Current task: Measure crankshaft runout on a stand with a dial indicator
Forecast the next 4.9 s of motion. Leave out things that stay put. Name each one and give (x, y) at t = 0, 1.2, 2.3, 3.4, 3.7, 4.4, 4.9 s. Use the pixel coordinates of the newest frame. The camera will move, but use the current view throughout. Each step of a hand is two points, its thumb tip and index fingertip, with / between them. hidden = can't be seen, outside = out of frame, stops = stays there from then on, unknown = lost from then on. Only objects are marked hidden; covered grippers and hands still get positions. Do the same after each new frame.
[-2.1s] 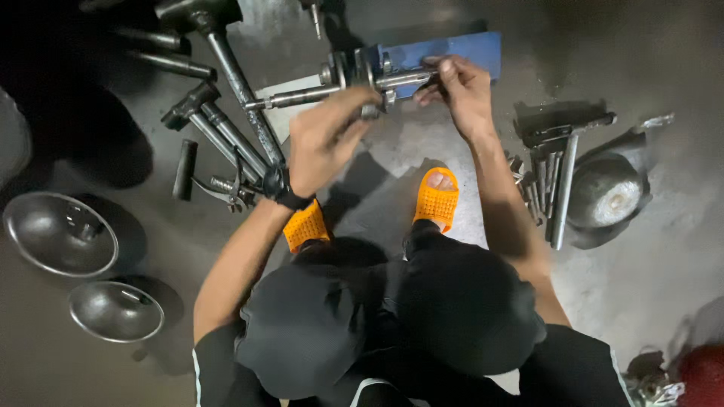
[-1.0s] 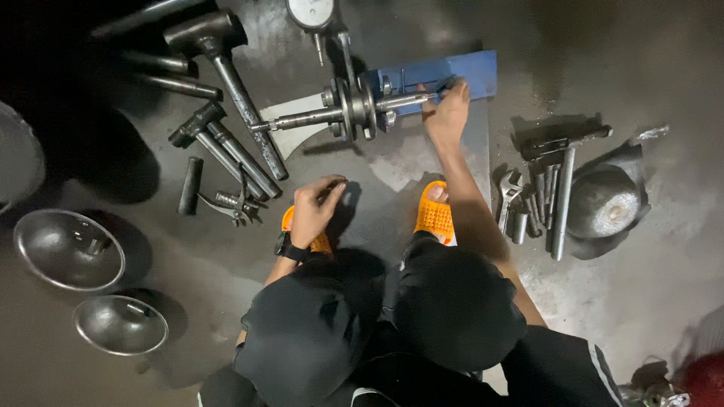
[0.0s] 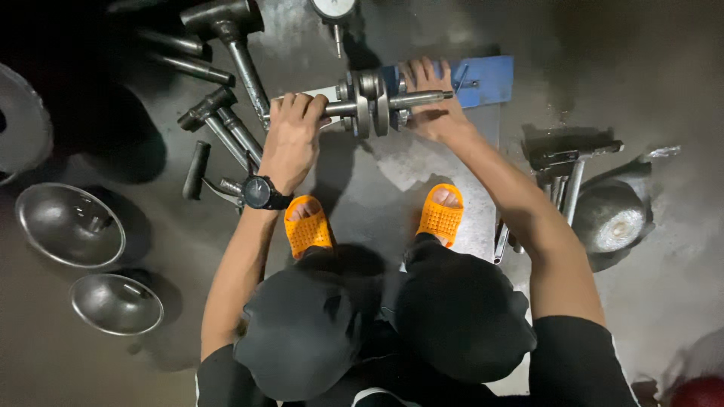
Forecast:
left hand: (323, 121)/(325, 112) (319, 119)/(323, 105) (326, 120)/(323, 104) (341, 204)/(343, 198) (338, 199)/(338, 194) (254, 87)/(233, 44) (251, 86)/(216, 57)
right hand: (403, 123)/(401, 72) (391, 114)/(384, 74) (425, 99)/(424, 106) (417, 102)/(424, 106) (421, 115)/(431, 85) (449, 137)/(439, 143) (418, 157)/(415, 158)

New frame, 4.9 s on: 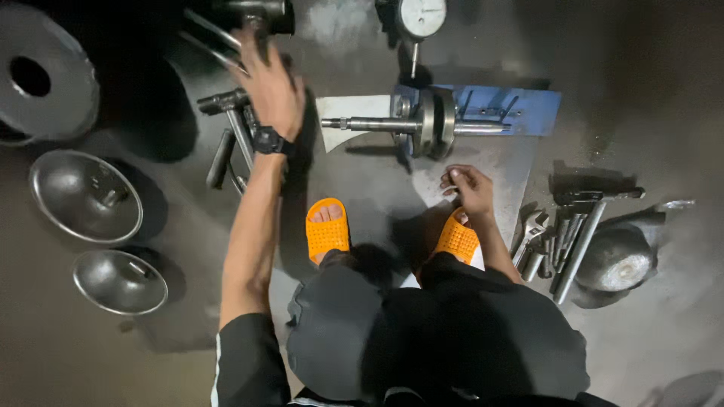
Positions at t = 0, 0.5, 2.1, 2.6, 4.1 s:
dial indicator on magnetic base: (422, 15) (421, 13) (383, 43) (366, 65) (372, 60)
left hand: (299, 80)/(271, 46) (386, 10)/(397, 10) (353, 32)/outside (342, 43)/(355, 3) (338, 87)/(344, 95)
right hand: (453, 176)/(448, 176) (445, 191)/(442, 189) (441, 195)/(436, 194) (466, 166)/(463, 162) (484, 124)/(485, 140)

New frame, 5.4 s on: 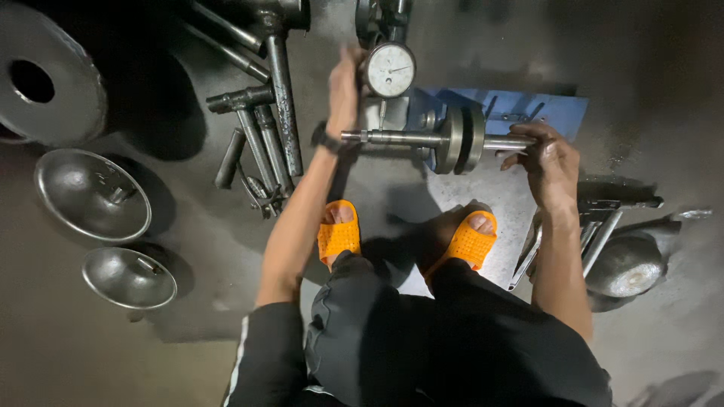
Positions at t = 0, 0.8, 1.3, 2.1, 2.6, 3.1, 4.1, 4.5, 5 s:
left hand: (355, 64)/(376, 74) (353, 41)/(374, 41) (375, 68)/(353, 43) (355, 46)/outside unknown
right hand: (544, 155)/(515, 140) (552, 149)/(520, 141) (523, 143)/(511, 164) (528, 144)/(508, 162) (534, 154)/(517, 131) (518, 151)/(513, 148) (515, 152)/(513, 145) (540, 151)/(517, 145) (541, 149)/(513, 147)

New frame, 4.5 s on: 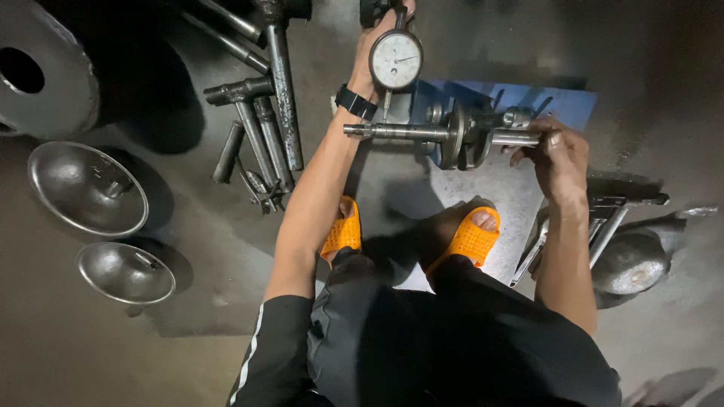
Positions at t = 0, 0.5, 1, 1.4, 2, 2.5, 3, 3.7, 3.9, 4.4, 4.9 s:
left hand: (402, 10)/(403, 28) (407, 18)/(406, 37) (338, 66)/(370, 57) (347, 147)/(360, 137) (379, 180)/(391, 180) (378, 181)/(389, 182) (359, 101)/(351, 80) (348, 34)/(364, 48) (354, 32)/(375, 33) (376, 46)/(367, 44) (347, 29)/outside
right hand: (551, 145)/(526, 138) (551, 143)/(521, 140) (526, 141)/(522, 142) (553, 132)/(526, 127) (517, 145)/(520, 135) (538, 137)/(522, 146) (537, 151)/(527, 121) (523, 144)/(517, 145) (520, 154)/(519, 136) (532, 143)/(518, 153) (535, 155)/(524, 126)

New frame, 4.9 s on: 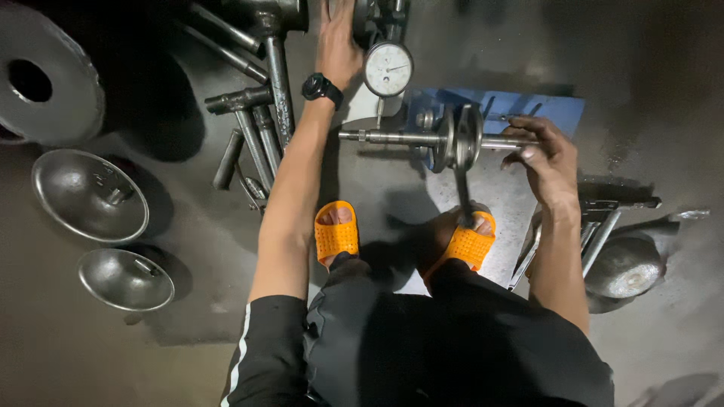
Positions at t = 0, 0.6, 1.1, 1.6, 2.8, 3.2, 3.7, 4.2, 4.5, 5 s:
steel crankshaft with connecting rod: (460, 139) (462, 139) (461, 140) (463, 138) (456, 133) (459, 134) (460, 135) (488, 193) (515, 246) (439, 132)
left hand: (342, 40)/outside (355, 43)/outside (352, 39)/outside (359, 31)/outside (377, 202)/(379, 195) (383, 200)/(383, 195) (385, 179)/(383, 170) (416, 196)/(420, 186) (520, 208)/(537, 222) (354, 192)/(330, 146)
right hand: (524, 157)/(514, 130) (518, 146)/(510, 153) (511, 155)/(508, 143) (538, 145)/(511, 139) (524, 136)/(517, 144) (503, 153)/(513, 134) (539, 139)/(520, 123) (533, 228)/(545, 208) (581, 226)/(498, 183) (463, 139)/(448, 123)

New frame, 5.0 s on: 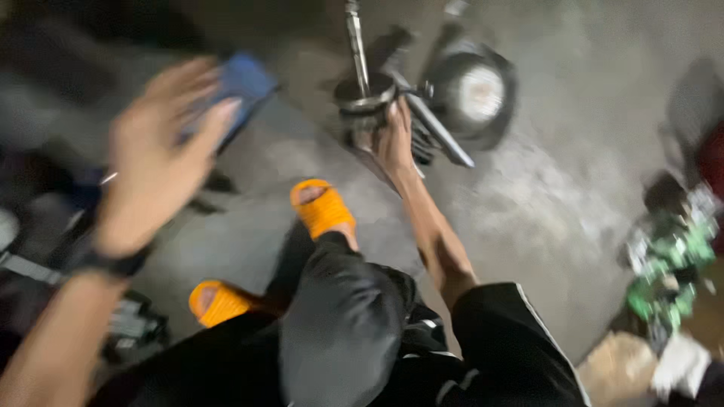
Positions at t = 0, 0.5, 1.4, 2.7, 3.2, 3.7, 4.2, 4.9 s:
steel crankshaft with connecting rod: hidden hidden (437, 131) (495, 126) (404, 107) stops
left hand: (233, 118)/(213, 82) (91, 290)/(89, 279) (370, 142)/(359, 114) (454, 137)/(453, 133) (349, 169)/(352, 162) (351, 173)/(353, 169) (349, 172)/(355, 170) (356, 173)/(362, 171)

